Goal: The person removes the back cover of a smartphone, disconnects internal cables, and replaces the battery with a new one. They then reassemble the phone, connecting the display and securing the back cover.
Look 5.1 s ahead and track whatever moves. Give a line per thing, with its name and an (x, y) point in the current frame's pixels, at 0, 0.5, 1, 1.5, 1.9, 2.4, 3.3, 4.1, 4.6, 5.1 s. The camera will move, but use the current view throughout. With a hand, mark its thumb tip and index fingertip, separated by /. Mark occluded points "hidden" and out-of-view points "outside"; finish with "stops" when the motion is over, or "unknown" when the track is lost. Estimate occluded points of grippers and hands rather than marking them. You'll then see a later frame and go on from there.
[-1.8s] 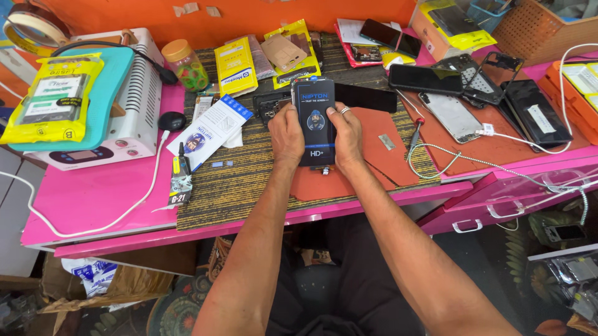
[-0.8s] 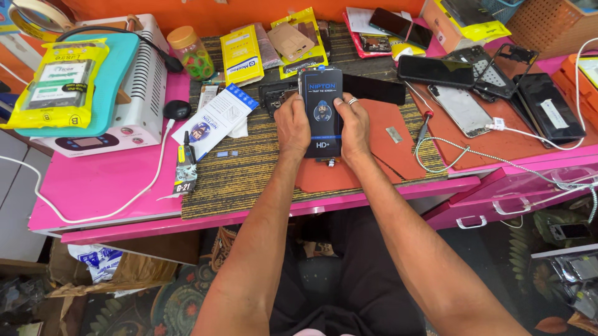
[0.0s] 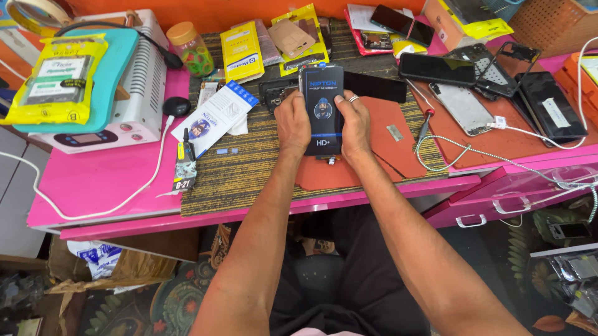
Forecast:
opened smartphone with Nipton replacement display: (323, 111) (324, 111) (323, 112) (323, 112) (323, 113) (323, 111) (342, 95) (324, 88) (322, 90) (320, 93)
left hand: (297, 93)/(307, 97) (296, 93)/(306, 101) (296, 93)/(306, 100) (296, 93)/(307, 101) (297, 93)/(306, 101) (297, 93)/(306, 99) (345, 131)/(314, 80) (334, 118)/(295, 79) (328, 118)/(297, 81) (325, 120)/(294, 84)
right hand: (339, 98)/(330, 93) (339, 98)/(329, 94) (339, 99)/(329, 94) (339, 98)/(329, 94) (339, 100)/(329, 95) (339, 99)/(329, 94) (355, 93)/(355, 93) (346, 113)/(347, 82) (342, 115)/(337, 86) (336, 114)/(332, 88)

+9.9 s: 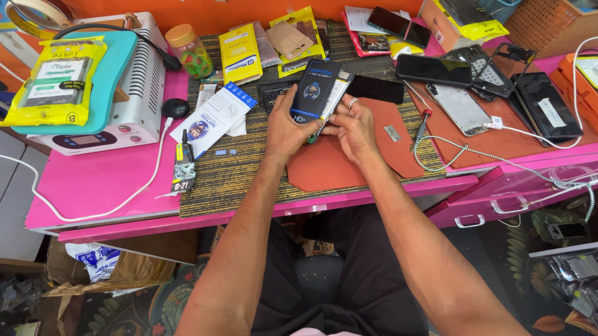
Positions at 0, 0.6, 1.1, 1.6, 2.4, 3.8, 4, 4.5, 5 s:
opened smartphone with Nipton replacement display: (317, 94) (317, 93) (320, 92) (321, 107) (321, 111) (304, 116) (308, 118) (313, 122) (308, 120)
left hand: (322, 122)/(292, 84) (322, 123)/(291, 81) (330, 129)/(295, 78) (305, 115)/(308, 106) (303, 115)/(306, 111) (273, 86)/(316, 94) (282, 85)/(324, 100) (291, 88)/(330, 104) (282, 88)/(323, 100)
right hand: (332, 116)/(328, 91) (334, 117)/(328, 92) (325, 112)/(332, 86) (337, 116)/(331, 87) (335, 120)/(327, 89) (310, 117)/(319, 96) (322, 88)/(326, 79) (315, 84)/(315, 76) (338, 82)/(340, 73)

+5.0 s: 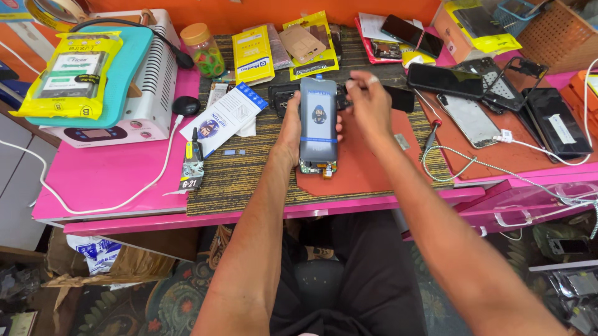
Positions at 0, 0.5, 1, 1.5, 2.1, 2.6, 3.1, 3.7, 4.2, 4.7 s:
left hand: (295, 90)/(335, 104) (294, 92)/(331, 99) (294, 91)/(334, 108) (292, 92)/(327, 103) (293, 91)/(327, 102) (293, 92)/(323, 101) (294, 91)/(329, 102) (294, 90)/(332, 108) (296, 90)/(335, 109) (301, 85)/(343, 100)
right hand: (351, 87)/(353, 78) (334, 120)/(343, 93) (320, 148)/(335, 93) (325, 138)/(323, 111) (332, 133)/(330, 126) (320, 149)/(312, 135) (338, 134)/(334, 131) (360, 116)/(355, 113) (352, 113)/(347, 107) (352, 94)/(348, 75)

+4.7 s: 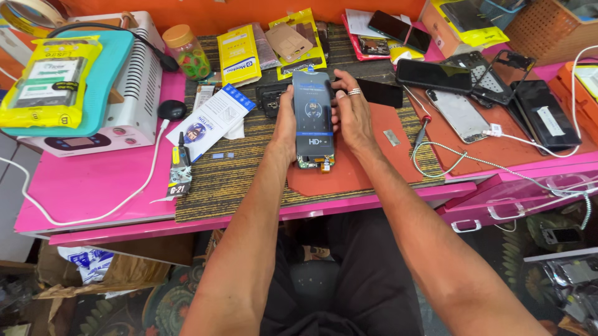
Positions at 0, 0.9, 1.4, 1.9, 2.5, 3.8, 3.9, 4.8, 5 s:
left hand: (289, 86)/(332, 100) (286, 88)/(325, 99) (286, 87)/(328, 102) (278, 89)/(319, 94) (282, 89)/(322, 98) stops
right hand: (341, 95)/(336, 75) (331, 112)/(343, 72) (318, 151)/(328, 82) (343, 116)/(335, 115) (336, 132)/(330, 130) (338, 130)/(334, 129) stops

